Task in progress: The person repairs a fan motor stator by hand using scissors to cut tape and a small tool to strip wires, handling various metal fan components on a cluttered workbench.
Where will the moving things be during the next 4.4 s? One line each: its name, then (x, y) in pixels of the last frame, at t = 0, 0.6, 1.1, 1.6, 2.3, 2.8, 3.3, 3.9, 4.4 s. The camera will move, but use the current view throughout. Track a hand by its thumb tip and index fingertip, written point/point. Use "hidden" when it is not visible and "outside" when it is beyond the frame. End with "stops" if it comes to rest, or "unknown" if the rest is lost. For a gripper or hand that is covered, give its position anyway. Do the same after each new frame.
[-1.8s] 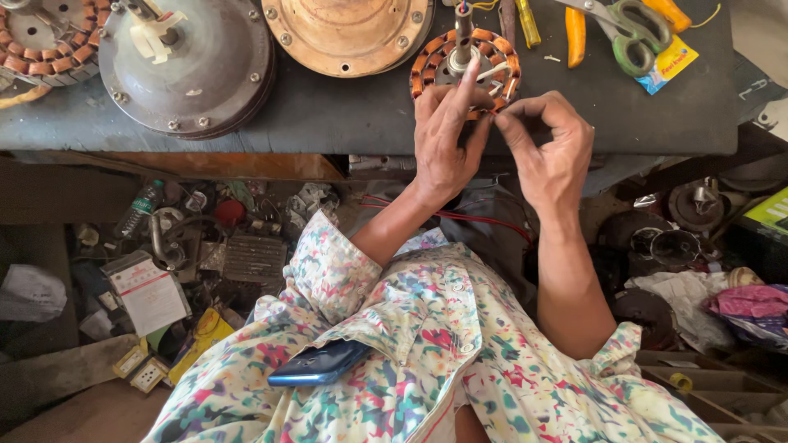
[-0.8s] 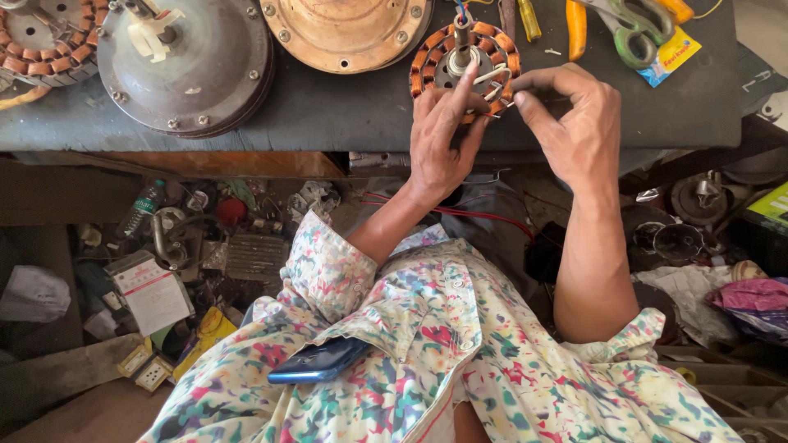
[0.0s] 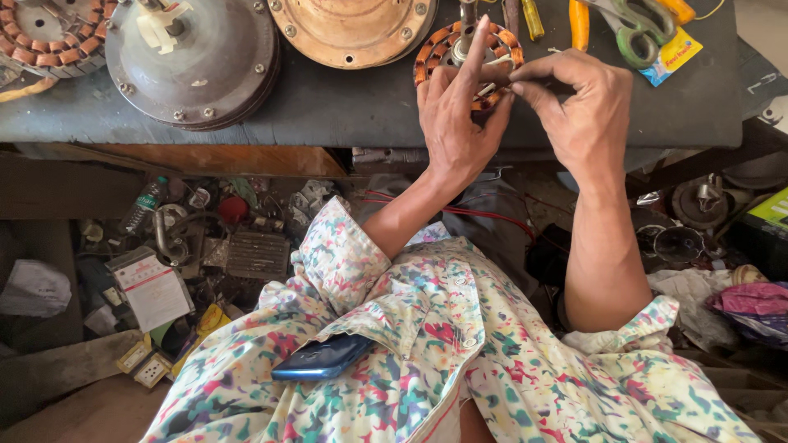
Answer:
copper-wound fan stator with lead wires: (468, 66) (467, 67) (465, 66) (463, 67) (461, 72) (464, 62) (453, 71) (460, 73) (469, 73)
left hand: (507, 93)/(478, 26) (502, 89)/(469, 11) (503, 91)/(464, 12) (500, 93)/(466, 11) (492, 107)/(464, 24) (470, 107)/(424, 34) (479, 104)/(424, 39) (494, 112)/(490, 47) (499, 122)/(472, 55)
right hand: (518, 87)/(523, 74) (513, 83)/(520, 70) (514, 77)/(519, 63) (516, 80)/(521, 65) (547, 137)/(552, 125) (519, 129)/(524, 116) (488, 96)/(497, 82) (504, 107)/(515, 96) outside

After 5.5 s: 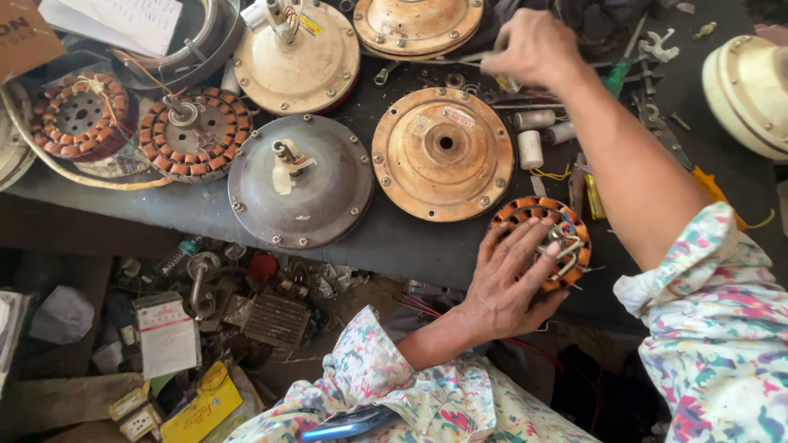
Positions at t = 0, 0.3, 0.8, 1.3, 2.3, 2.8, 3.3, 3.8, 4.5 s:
copper-wound fan stator with lead wires: (540, 240) (541, 242) (523, 250) stops
green-handled scissors: (656, 218) (656, 218) (656, 218) (645, 215) (488, 333) (400, 292) (394, 292) (390, 293) (405, 307)
long white insulation sleeve: (431, 60) (463, 81) (538, 217) (504, 209) (397, 238) (382, 224) (378, 227) (370, 230) (393, 213)
left hand: (565, 292)/(557, 244) (548, 291)/(542, 237) (562, 255)/(533, 207) (408, 218)/(404, 193) (361, 246)/(347, 218) (348, 245)/(336, 220) (344, 247)/(328, 219) (347, 248)/(317, 217) (356, 251)/(335, 216)
right hand: (489, 64)/(508, 49) (567, 52)/(558, 48) (546, 210)/(548, 185) (676, 231)/(677, 198) (498, 391)/(484, 327) (406, 329)/(389, 277) (406, 325)/(385, 280) (410, 325)/(383, 284) (419, 341)/(400, 292)

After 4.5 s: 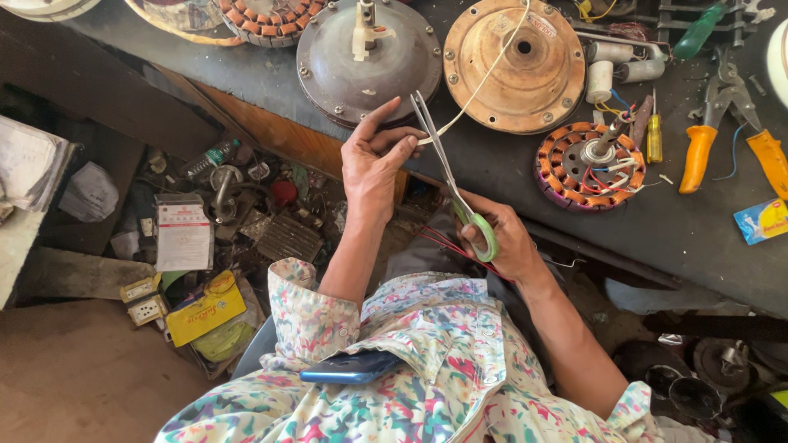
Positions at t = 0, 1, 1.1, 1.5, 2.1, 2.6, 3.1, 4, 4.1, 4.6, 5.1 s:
copper-wound fan stator with lead wires: (590, 165) (590, 165) (590, 165) (590, 165) (590, 165) (590, 165) (590, 165) (575, 155) (574, 153) (581, 156) (594, 158)
green-handled scissors: (457, 197) (712, 171) stops
long white insulation sleeve: (512, 39) (555, 77) stops
short white insulation sleeve piece: hidden (486, 177) (504, 191) (555, 246) (565, 267) (565, 269) (555, 265) (635, 191) (624, 185) (634, 199) (647, 232)
left hand: (413, 139)/(397, 100) (478, 166)/(473, 128) (496, 180)/(494, 140) (552, 236)/(558, 193) (559, 268)/(584, 221) (557, 270)/(584, 216) (552, 268)/(580, 211) (567, 194)/(583, 127) (574, 189)/(591, 125) (589, 197)/(609, 151) (601, 209)/(629, 178)
right hand: (464, 232)/(444, 193) (710, 218)/(736, 181) (706, 217)/(730, 181) (552, 256)/(569, 243) (568, 278)/(578, 272) (568, 275)/(581, 270) (560, 274)/(582, 267) (621, 201)/(635, 182) (605, 189)/(624, 167) (618, 198)/(632, 205) (650, 226)/(661, 221)

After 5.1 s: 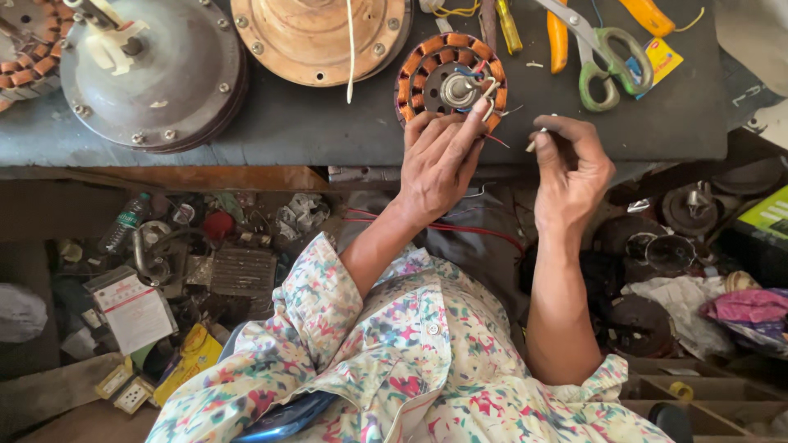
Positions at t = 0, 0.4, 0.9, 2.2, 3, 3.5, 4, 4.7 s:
short white insulation sleeve piece: (537, 139) (536, 155) (535, 153) (543, 122) (544, 123) (555, 123) (535, 123) (529, 124)
left hand: (481, 137)/(480, 98) (480, 141)/(482, 104) (481, 141)/(483, 105) (476, 130)/(457, 79) stops
right hand: (537, 131)/(546, 121) (531, 154)/(558, 142) (532, 153)/(554, 149) (529, 127)/(538, 98) (530, 126)/(539, 104) (543, 121)/(560, 103) (519, 126)/(547, 90) (517, 122)/(544, 90)

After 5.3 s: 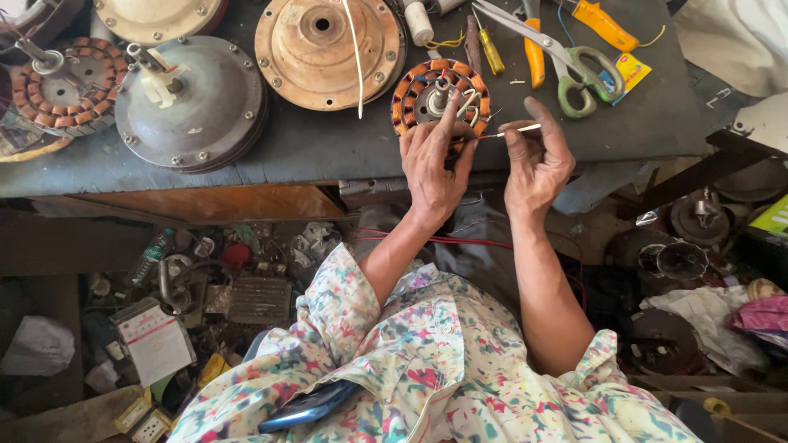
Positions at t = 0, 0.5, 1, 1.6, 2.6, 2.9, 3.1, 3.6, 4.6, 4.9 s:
short white insulation sleeve piece: (520, 130) (509, 133) (498, 134) (469, 130) (465, 133) (459, 125) (465, 131) (459, 124) (449, 102) (450, 100)
left hand: (474, 140)/(452, 93) (475, 140)/(454, 92) (474, 143)/(446, 91) (463, 154)/(434, 103) (458, 155)/(425, 105) (461, 150)/(427, 98) (464, 146)/(429, 91) (472, 130)/(440, 71) (468, 100)/(424, 32) (467, 98)/(425, 33)
right hand: (506, 130)/(529, 101) (497, 134)/(518, 105) (488, 136)/(500, 115) (470, 135)/(477, 124) (459, 138)/(465, 126) (475, 143)/(472, 126) (476, 140)/(481, 130) (481, 128)/(489, 119) (480, 89)/(483, 74) (484, 83)/(489, 71)

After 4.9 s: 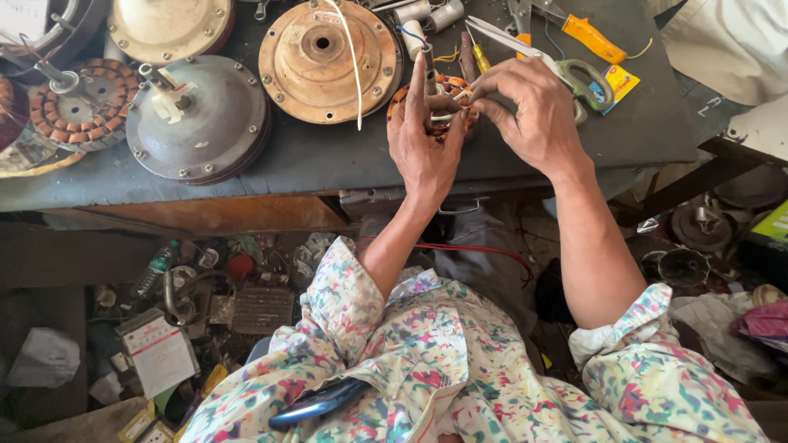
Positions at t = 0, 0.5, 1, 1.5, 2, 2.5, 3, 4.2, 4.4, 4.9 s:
copper-wound fan stator with lead wires: (433, 111) (435, 112) (436, 109) (436, 109) (435, 110) (437, 108) (439, 106) (440, 106) (439, 107) (452, 107)
left hand: (459, 115)/(417, 55) (465, 115)/(422, 55) (464, 112)/(428, 52) (468, 115)/(433, 53) (469, 115)/(436, 53) (476, 115)/(460, 50) (477, 117)/(467, 63) (482, 117)/(464, 64) (479, 116)/(463, 66) (490, 131)/(481, 79)
right hand: (474, 101)/(479, 90) (488, 111)/(489, 96) (489, 110)/(491, 101) (485, 113)/(488, 101) (485, 114)/(486, 99) (489, 109)/(490, 103) (488, 106)/(487, 113) (492, 119)/(498, 109) (490, 118)/(490, 119) (522, 110)/(519, 113)

